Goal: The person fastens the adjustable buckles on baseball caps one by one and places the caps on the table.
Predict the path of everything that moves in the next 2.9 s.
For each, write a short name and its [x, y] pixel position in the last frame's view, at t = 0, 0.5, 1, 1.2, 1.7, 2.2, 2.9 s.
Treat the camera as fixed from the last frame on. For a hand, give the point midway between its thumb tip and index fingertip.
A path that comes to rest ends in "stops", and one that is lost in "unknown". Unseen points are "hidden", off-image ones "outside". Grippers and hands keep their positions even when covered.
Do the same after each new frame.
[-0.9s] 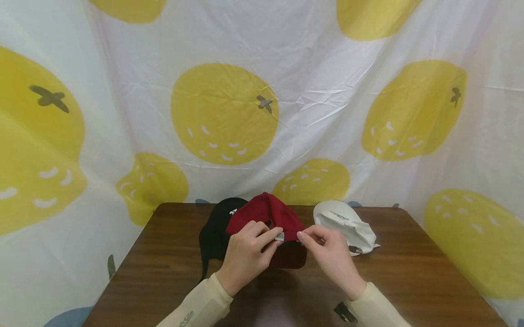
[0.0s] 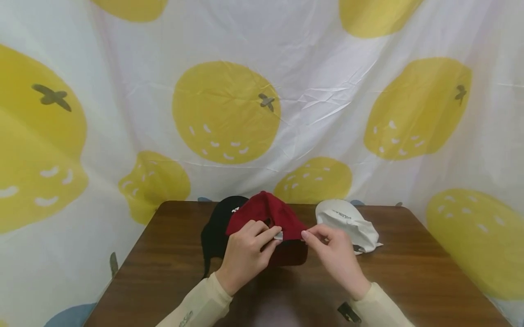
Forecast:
red baseball cap: [269, 217] [267, 217] [267, 217] [266, 217] [268, 222] [272, 225] [273, 232]
left hand: [283, 232] [282, 233] [284, 233] [283, 231] [283, 224] [277, 219] [278, 226]
right hand: [303, 232] [305, 231] [304, 232] [303, 233] [303, 231] [292, 185] [270, 211]

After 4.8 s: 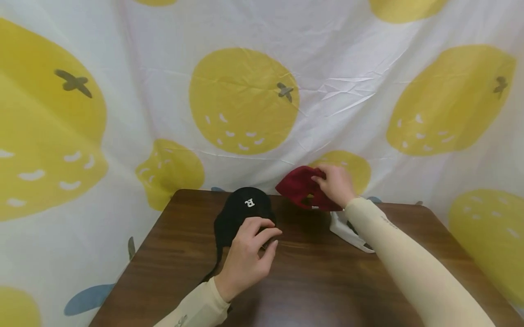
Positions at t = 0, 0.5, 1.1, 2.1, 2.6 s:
red baseball cap: [305, 188] [297, 198] [295, 209] [304, 208] [304, 208]
left hand: [281, 233] [278, 233] [271, 232] [252, 205] [248, 200]
right hand: [313, 177] [306, 185] [305, 207] [307, 218] [320, 222]

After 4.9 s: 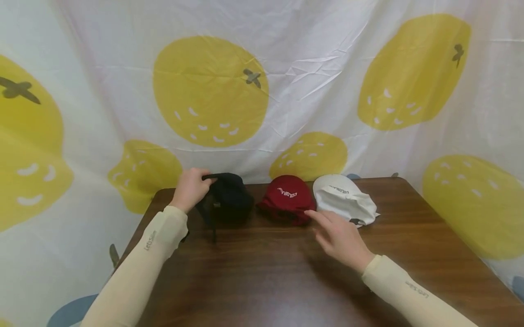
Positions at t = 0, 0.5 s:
left hand: [220, 178] [216, 164]

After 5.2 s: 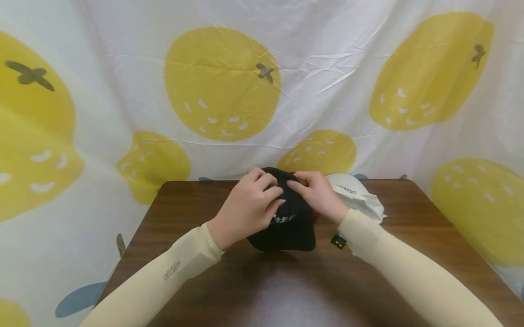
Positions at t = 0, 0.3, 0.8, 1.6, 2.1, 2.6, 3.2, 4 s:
black baseball cap: [283, 213] [279, 208] [278, 207] [283, 210] [286, 212] [283, 217] [277, 213] [272, 219]
left hand: [283, 196] [281, 220] [281, 228] [272, 193] [271, 187] [271, 181] [260, 167] [278, 177]
right hand: [295, 185] [295, 184] [296, 183] [300, 184] [301, 176] [289, 197] [284, 217] [284, 198]

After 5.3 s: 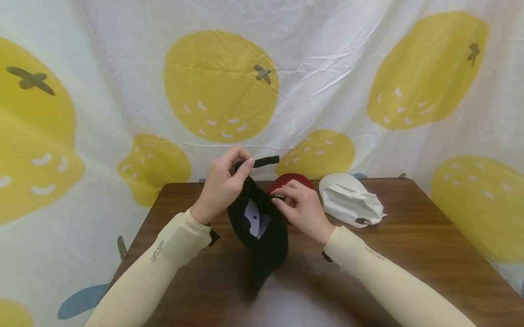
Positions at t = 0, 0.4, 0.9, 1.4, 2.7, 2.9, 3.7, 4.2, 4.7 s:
black baseball cap: [261, 227] [261, 230] [262, 234] [259, 228] [270, 210] stops
left hand: [256, 165] [266, 168] [271, 170] [258, 162] [253, 163] [249, 160] [265, 174] [280, 181] [280, 181]
right hand: [275, 196] [272, 212] [273, 220] [273, 201] [291, 184] [297, 179] stops

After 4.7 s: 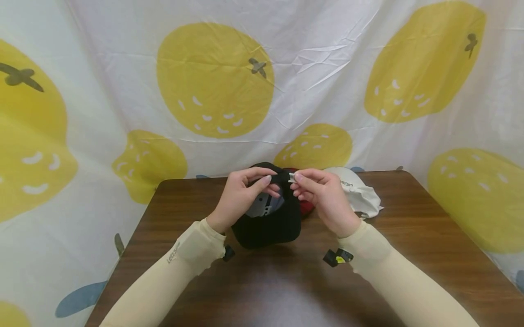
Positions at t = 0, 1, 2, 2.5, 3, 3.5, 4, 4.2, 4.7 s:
left hand: [276, 176] [281, 180] [281, 183] [281, 184] [283, 186] [285, 186] [287, 190] stops
right hand: [295, 176] [293, 179] [290, 182] [291, 183] [288, 185] [289, 188] stops

